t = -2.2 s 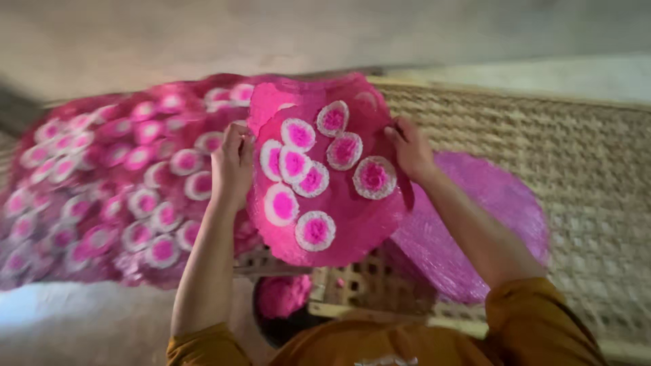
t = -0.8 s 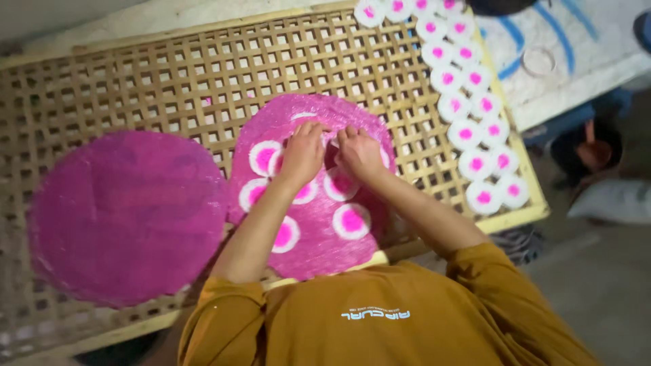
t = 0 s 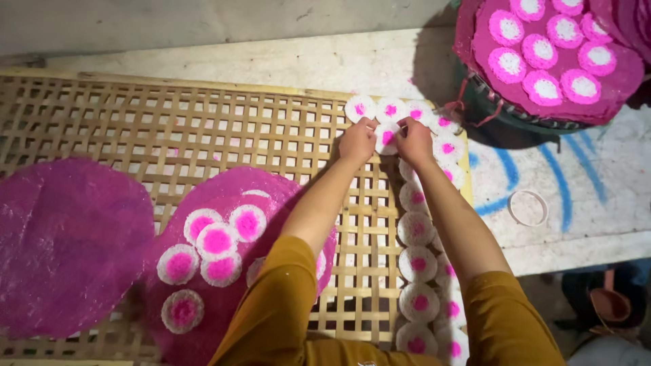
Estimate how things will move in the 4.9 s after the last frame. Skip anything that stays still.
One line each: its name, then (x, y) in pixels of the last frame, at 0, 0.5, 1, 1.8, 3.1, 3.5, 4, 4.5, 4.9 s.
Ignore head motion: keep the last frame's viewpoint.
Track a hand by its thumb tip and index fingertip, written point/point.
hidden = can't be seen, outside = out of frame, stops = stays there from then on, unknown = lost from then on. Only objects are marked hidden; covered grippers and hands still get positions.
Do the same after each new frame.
white cracker with pink center: (247, 223) (247, 223) (295, 211) (361, 132) (359, 125) stops
white cracker with pink center: (217, 241) (217, 241) (217, 241) (217, 241) (353, 172) (389, 156) (390, 148) stops
white cracker with pink center: (202, 226) (202, 226) (202, 226) (202, 226) (202, 226) (202, 226) (211, 220) (304, 187) (358, 158)
left hand: (375, 137)/(374, 130) (273, 173)/(272, 164) (293, 206)/(286, 204) (322, 148)/(321, 142) (341, 174)/(343, 169) (378, 161)/(375, 152) (209, 232)/(184, 227) (309, 194)/(286, 175) (340, 159)/(341, 153)
right hand: (397, 135)/(401, 127) (389, 137)/(393, 124) (304, 189)/(288, 205) (365, 126)/(362, 118) (356, 171)/(350, 164) (396, 157)/(398, 142) (338, 179)/(338, 160) (308, 177)/(297, 182) (364, 158)/(362, 143)

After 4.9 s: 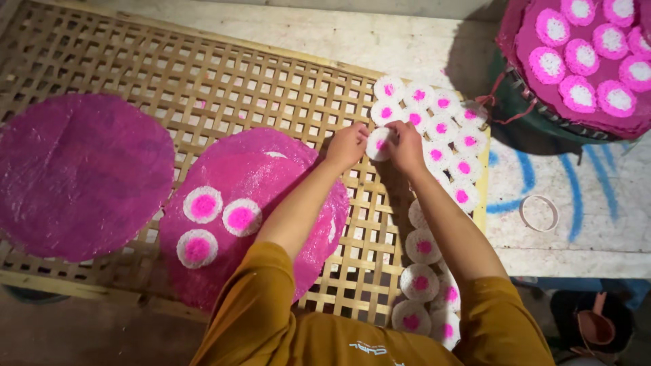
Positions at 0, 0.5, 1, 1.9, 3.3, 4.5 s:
white cracker with pink center: (380, 144) (388, 134) stops
white cracker with pink center: (282, 236) (282, 236) (303, 232) (417, 159) hidden (375, 198)
white cracker with pink center: (241, 218) (241, 218) (241, 218) (241, 218) (385, 155) (346, 190)
white cracker with pink center: (271, 277) (271, 277) (271, 277) (271, 277) (271, 277) (318, 261)
left hand: (365, 142)/(366, 136) (309, 184)/(310, 163) (306, 230)/(300, 222) (399, 161)/(397, 147) (371, 154)/(370, 141) (308, 256)/(311, 250)
right hand: (389, 143)/(389, 128) (404, 141)/(408, 122) (342, 221)/(333, 220) (421, 158)/(426, 134) (390, 153)/(393, 135) (344, 259)/(339, 254)

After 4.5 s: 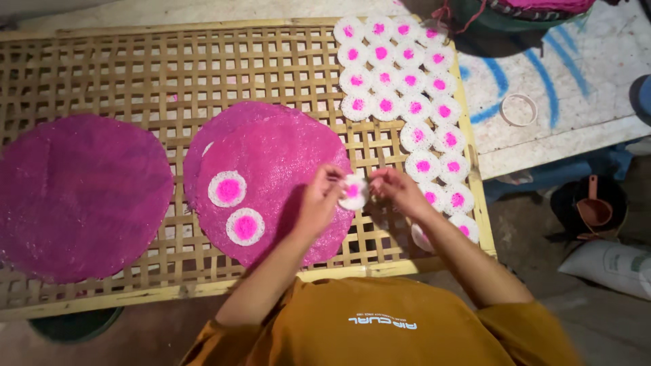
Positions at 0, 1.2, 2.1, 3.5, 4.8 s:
round pink plastic sheet: (273, 188) (299, 182) (284, 179) (284, 179) (87, 220)
white cracker with pink center: (352, 191) (403, 114) stops
white cracker with pink center: (227, 189) (234, 147) (370, 125) (372, 115) (372, 115)
white cracker with pink center: (244, 226) (233, 185) (244, 203) (398, 160) (406, 139)
left hand: (344, 184)/(345, 178) (265, 181)/(264, 170) (242, 197)/(224, 172) (293, 179)/(279, 157) (52, 223)/outside
right hand: (375, 182)/(369, 181) (355, 142)/(350, 140) (376, 120)/(374, 110) (400, 155)/(403, 142) (305, 173)/(308, 159)

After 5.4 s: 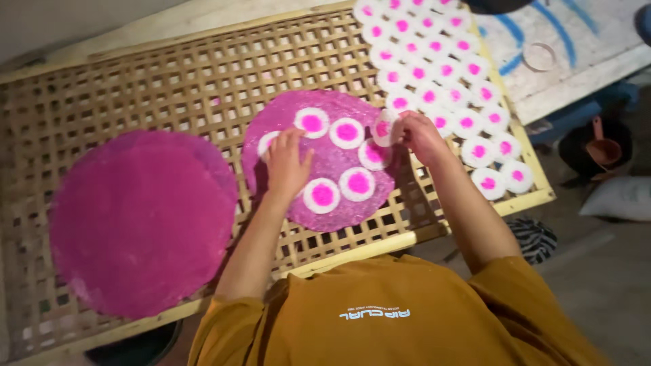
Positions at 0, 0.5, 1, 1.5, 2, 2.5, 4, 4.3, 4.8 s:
white cracker with pink center: (386, 128) (403, 120) (415, 126) stops
white cracker with pink center: (311, 123) (296, 124) (396, 148) (433, 147) (463, 158) stops
white cracker with pink center: (373, 154) (373, 154) (365, 154) (357, 155) (389, 168) (391, 151) hidden hidden hidden
white cracker with pink center: (347, 132) (347, 132) (347, 132) (347, 132) (347, 132) (325, 131) hidden hidden hidden
white cracker with pink center: (357, 183) (357, 183) (357, 183) (357, 183) (357, 183) (357, 183) (356, 168) (425, 177) (461, 189)
white cracker with pink center: (321, 195) (321, 195) (321, 195) (321, 195) (321, 195) (321, 195) (321, 195) (321, 195) (308, 190)
left hand: (312, 153)/(302, 134) (291, 126)/(273, 115) (384, 161)/(371, 144) (350, 165)/(342, 143) (346, 157)/(337, 145) (318, 134)/(303, 126) (327, 183)/(323, 173) (391, 200)/(389, 187) (300, 198)/(292, 176)
right hand: (398, 120)/(394, 120) (392, 129)/(395, 112) (392, 149)/(387, 144) (425, 153)/(432, 134) (389, 173)/(383, 164) (394, 151)/(395, 131) (367, 191)/(362, 183) (392, 189)/(382, 185) (449, 198)/(453, 185)

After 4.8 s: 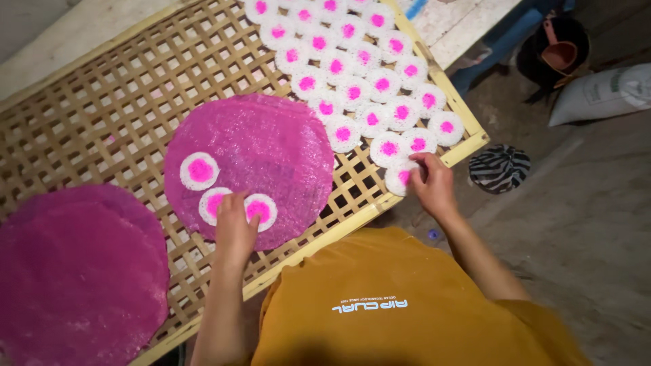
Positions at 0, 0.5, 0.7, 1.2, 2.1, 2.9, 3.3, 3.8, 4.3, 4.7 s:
round purple-pink plastic sheet: (249, 170) (249, 170) (249, 170) (268, 171) (227, 188) (227, 188) (265, 189) (267, 193) (273, 192) (173, 230)
white cracker with pink center: (403, 178) (385, 203) (385, 203) (385, 203) (385, 203) (385, 203) (385, 203) hidden hidden hidden
white cracker with pink center: (258, 212) (315, 225) (334, 209) (333, 181) (306, 181) (306, 181) (306, 181) hidden hidden hidden
white cracker with pink center: (199, 171) (199, 171) (199, 171) (199, 171) (375, 168) (403, 176) (403, 176) hidden hidden hidden
white cracker with pink center: (216, 205) (216, 205) (216, 205) (216, 205) (216, 205) (251, 240) (308, 232) outside outside outside
left hand: (262, 215)/(248, 194) (330, 228)/(319, 219) (292, 205)/(278, 194) (205, 197)/(194, 195) (182, 231)/(156, 222) (258, 237)/(251, 232) (254, 243)/(245, 225) (212, 220)/(176, 207) (199, 212)/(158, 197) (93, 291)/(36, 297)
right hand: (414, 170)/(414, 156) (336, 198)/(321, 204) (349, 194)/(343, 187) (357, 162)/(355, 142) (382, 162)/(375, 155) (304, 215)/(296, 216) (321, 220)/(310, 215) outside outside (222, 94)/(211, 83)

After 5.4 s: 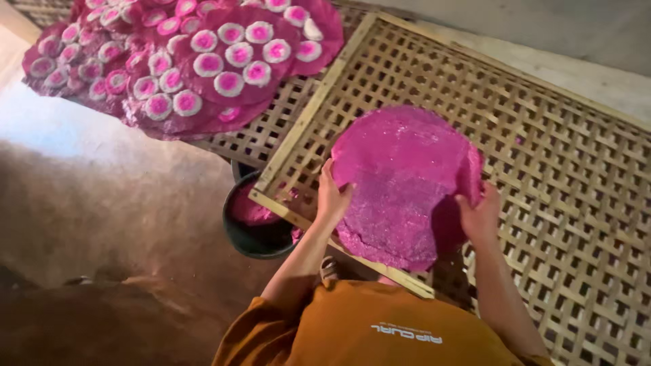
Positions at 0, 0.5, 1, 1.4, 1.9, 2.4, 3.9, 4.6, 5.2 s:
round purple-pink plastic sheet: (405, 188) (412, 170) (418, 158) stops
pink plastic sheet with eight crackers: (239, 59) (239, 59) (239, 59) (239, 59) (207, 46) (188, 22) (147, 47) (126, 16) (200, 46)
left hand: (352, 185)/(330, 159) (345, 179)/(310, 153) (180, 164)/(163, 145) (149, 149)/(140, 129) (148, 138)/(138, 124) (130, 125)/(123, 111) (97, 67)/(69, 43) (97, 50)/(96, 48) (149, 61)/(131, 49)
right hand: (458, 196)/(480, 183) (465, 170)/(487, 158) (304, 118)/(308, 111) (238, 65)/(240, 60) (232, 34)/(233, 31) (245, 15)/(242, 13) (194, 34)/(204, 26) outside (253, 40)/(264, 41)

